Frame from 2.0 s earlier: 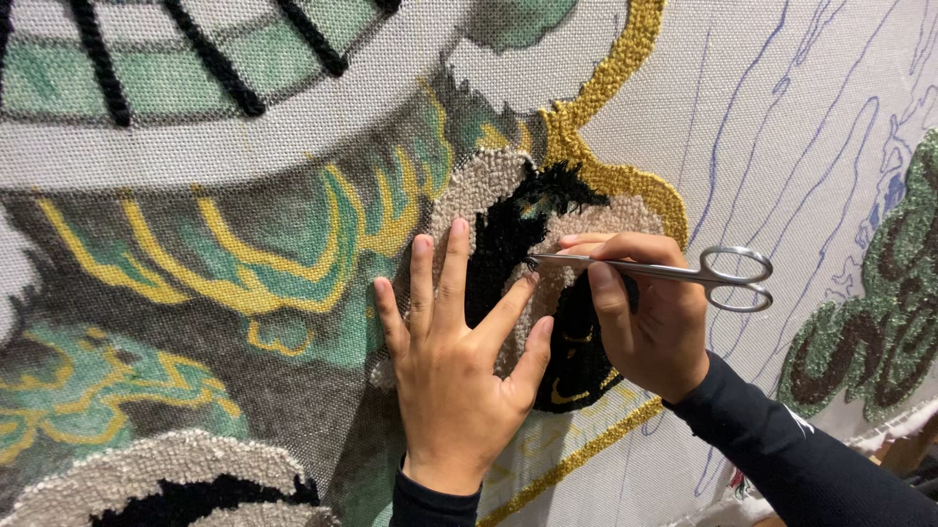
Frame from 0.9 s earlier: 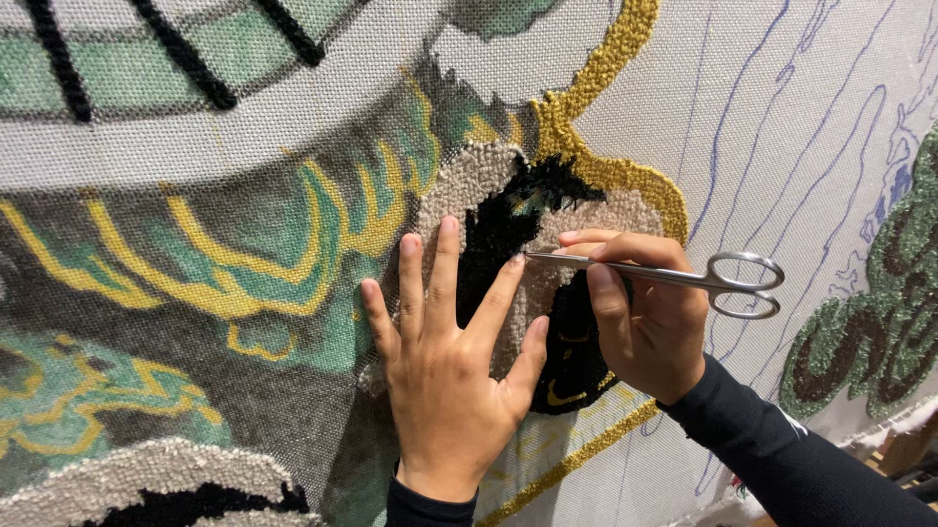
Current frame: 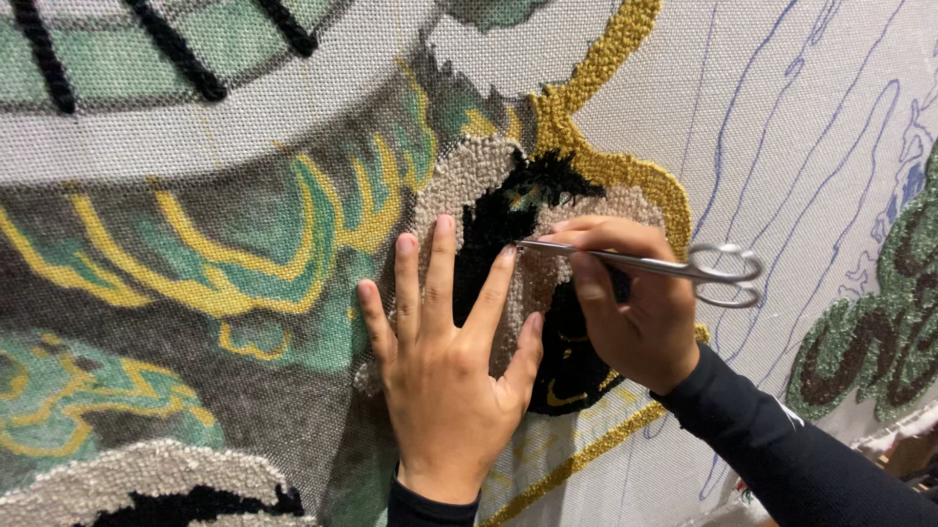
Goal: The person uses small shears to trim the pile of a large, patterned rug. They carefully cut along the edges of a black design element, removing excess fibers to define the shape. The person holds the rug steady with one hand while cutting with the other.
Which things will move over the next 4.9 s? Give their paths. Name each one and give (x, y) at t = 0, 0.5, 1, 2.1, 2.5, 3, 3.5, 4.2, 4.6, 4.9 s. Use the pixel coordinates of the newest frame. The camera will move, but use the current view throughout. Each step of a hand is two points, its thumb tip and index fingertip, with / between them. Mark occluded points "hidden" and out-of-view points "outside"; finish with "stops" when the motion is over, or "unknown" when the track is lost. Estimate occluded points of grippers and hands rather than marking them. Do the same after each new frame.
small silver scissors: (649, 265) (632, 259) (633, 260) (640, 239) (645, 253) (615, 249) (643, 243) (617, 236) (642, 231) (637, 234)
left hand: (542, 319)/(510, 258) (541, 320)/(508, 254) (531, 318)/(501, 256) (533, 316)/(475, 237) (534, 317)/(475, 237) (536, 321)/(476, 236) (536, 317)/(478, 241) (530, 320)/(492, 259) (527, 319)/(500, 252) (530, 317)/(502, 250)
right hand: (576, 258)/(587, 236) (564, 256)/(565, 235) (563, 254)/(563, 237) (570, 241)/(556, 234) (576, 248)/(570, 237) (546, 242)/(541, 230) (569, 241)/(569, 227) (545, 241)/(548, 225) (569, 235)/(570, 218) (564, 238)/(567, 223)

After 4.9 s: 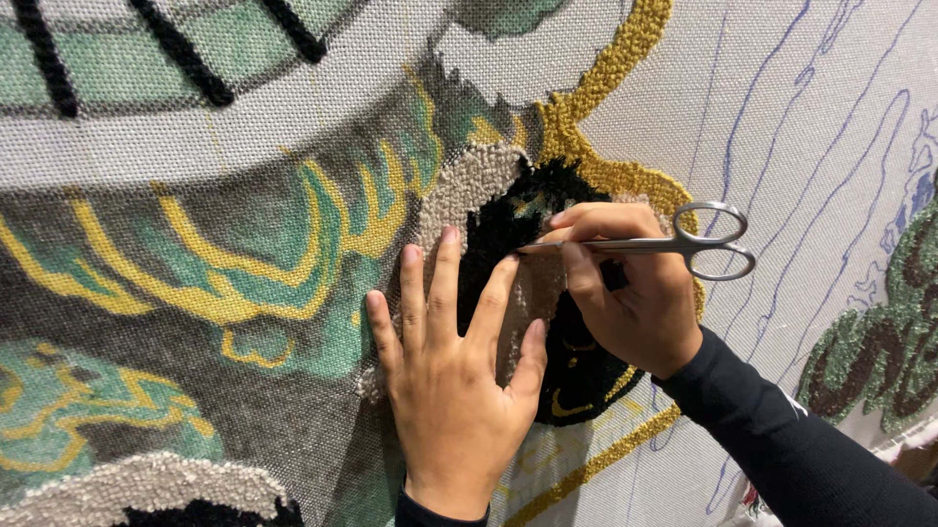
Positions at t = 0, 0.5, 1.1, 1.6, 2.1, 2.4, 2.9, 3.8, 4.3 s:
small silver scissors: (645, 244) (656, 242) (628, 251) (625, 249) (640, 248) (613, 254) (632, 250) stops
left hand: (538, 327)/(510, 260) (537, 327)/(506, 257) (537, 328)/(511, 258) (539, 333)/(506, 260) (538, 331)/(506, 263) (536, 339)/(508, 255) (538, 330)/(506, 257) (536, 329)/(489, 254) (539, 334)/(488, 255)
right hand: (571, 249)/(574, 234) (585, 242)/(587, 223) (554, 254)/(557, 240) (554, 252)/(557, 235) (569, 248)/(572, 233) (547, 253)/(544, 237) (563, 247)/(563, 231) (561, 255)/(557, 244) (561, 254)/(558, 243)

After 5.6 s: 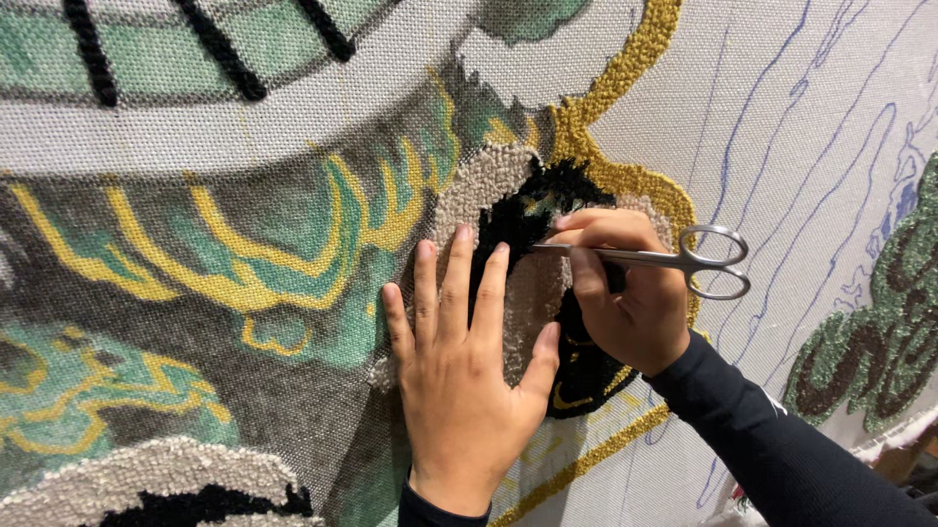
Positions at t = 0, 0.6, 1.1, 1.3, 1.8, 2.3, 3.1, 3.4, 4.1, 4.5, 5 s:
small silver scissors: (648, 258) (646, 250) (647, 254) (631, 257) (620, 265) (664, 267) (643, 267) (629, 265) (649, 270) (633, 268) (638, 267)
left hand: (551, 330)/(499, 248) (551, 330)/(517, 255) (552, 329)/(519, 257) (549, 334)/(522, 255) (551, 341)/(530, 269) (554, 331)/(527, 261) (556, 332)/(527, 263) (545, 334)/(519, 260) (553, 332)/(518, 257) stops
right hand: (578, 252)/(579, 240) (576, 249)/(573, 232) (583, 247)/(581, 233) (565, 255)/(567, 242) (556, 255)/(557, 244) (603, 259)/(603, 244) (576, 258)/(574, 244) (562, 258)/(563, 245) (581, 257)/(586, 241) (568, 258)/(562, 247) (571, 257)/(558, 247)

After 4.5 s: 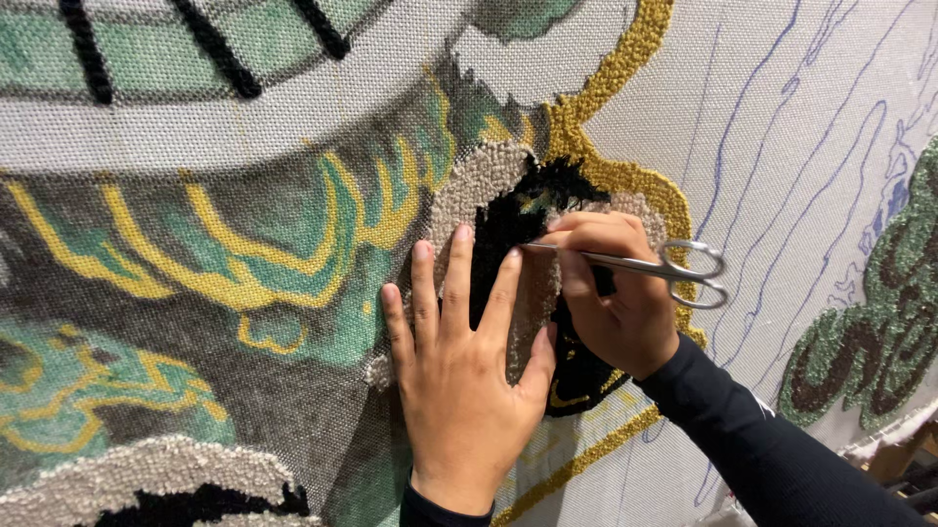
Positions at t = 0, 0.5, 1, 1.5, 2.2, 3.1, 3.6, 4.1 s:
small silver scissors: (633, 265) (639, 264) (620, 252) (634, 256) (628, 255) (640, 267) (650, 253) (722, 318)
left hand: (547, 327)/(516, 251) (548, 331)/(513, 248) (542, 329)/(510, 245) (541, 338)/(508, 253) (542, 340)/(521, 268) (544, 342)/(515, 265) (542, 344)/(525, 277) (550, 395)/(542, 339)
right hand: (567, 255)/(562, 244) (571, 254)/(558, 244) (559, 248)/(556, 234) (565, 248)/(567, 235) (564, 245)/(560, 234) (571, 254)/(569, 242) (583, 248)/(581, 232) (684, 307)/(673, 289)

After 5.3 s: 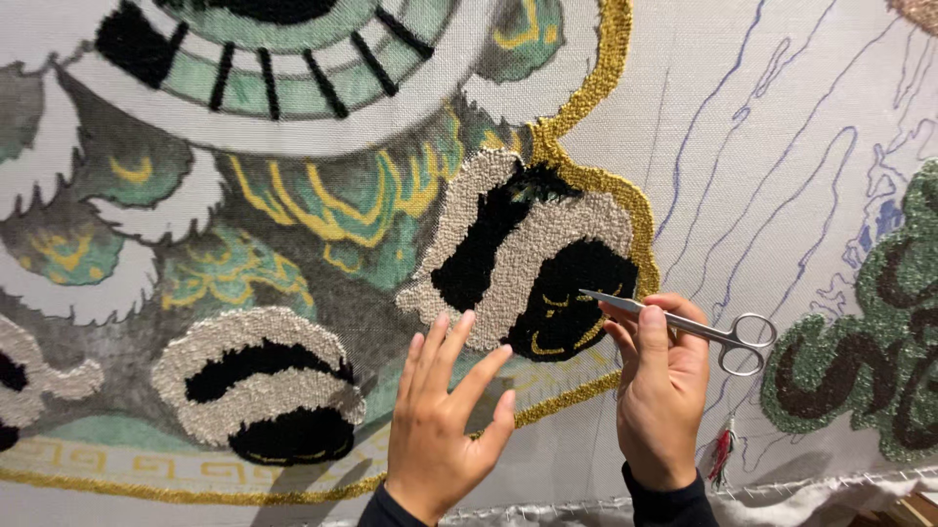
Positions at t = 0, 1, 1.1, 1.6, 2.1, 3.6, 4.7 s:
small silver scissors: (684, 324) (711, 210) (721, 189) (707, 187) (684, 222) (646, 246) (600, 252)
left hand: (507, 398)/(505, 349) (514, 285)/(504, 269) (490, 275)/(483, 254) (498, 257)/(512, 215) (513, 271)/(515, 177) (513, 293)/(499, 227) (500, 290)/(486, 213)
right hand: (657, 312)/(649, 298) (679, 203)/(668, 196) (687, 185)/(676, 176) (680, 181)/(669, 180) (642, 228)/(629, 210) (595, 240)/(600, 220) (547, 242)/(544, 229)

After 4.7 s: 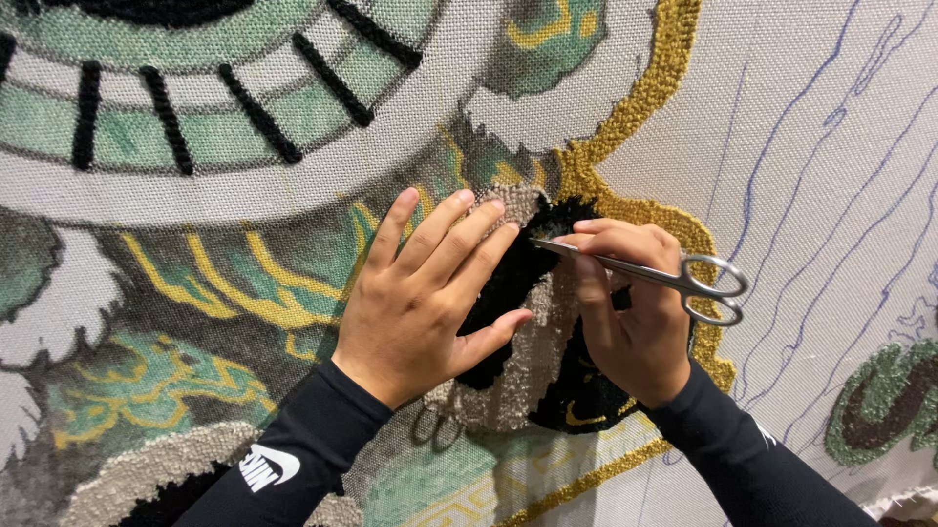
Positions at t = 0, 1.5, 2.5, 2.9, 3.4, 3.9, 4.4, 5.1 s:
small silver scissors: (645, 272) (629, 262) (625, 261) (611, 260) (637, 266) (641, 268) (600, 269) (609, 260)
left hand: (525, 315)/(508, 227) (522, 306)/(499, 208) stops
right hand: (581, 259)/(577, 245) (569, 246)/(568, 233) (560, 247)/(553, 235) (550, 244)/(549, 236) (577, 254)/(576, 244) (576, 253)/(579, 241) (545, 254)/(541, 241) (549, 249)/(549, 238)

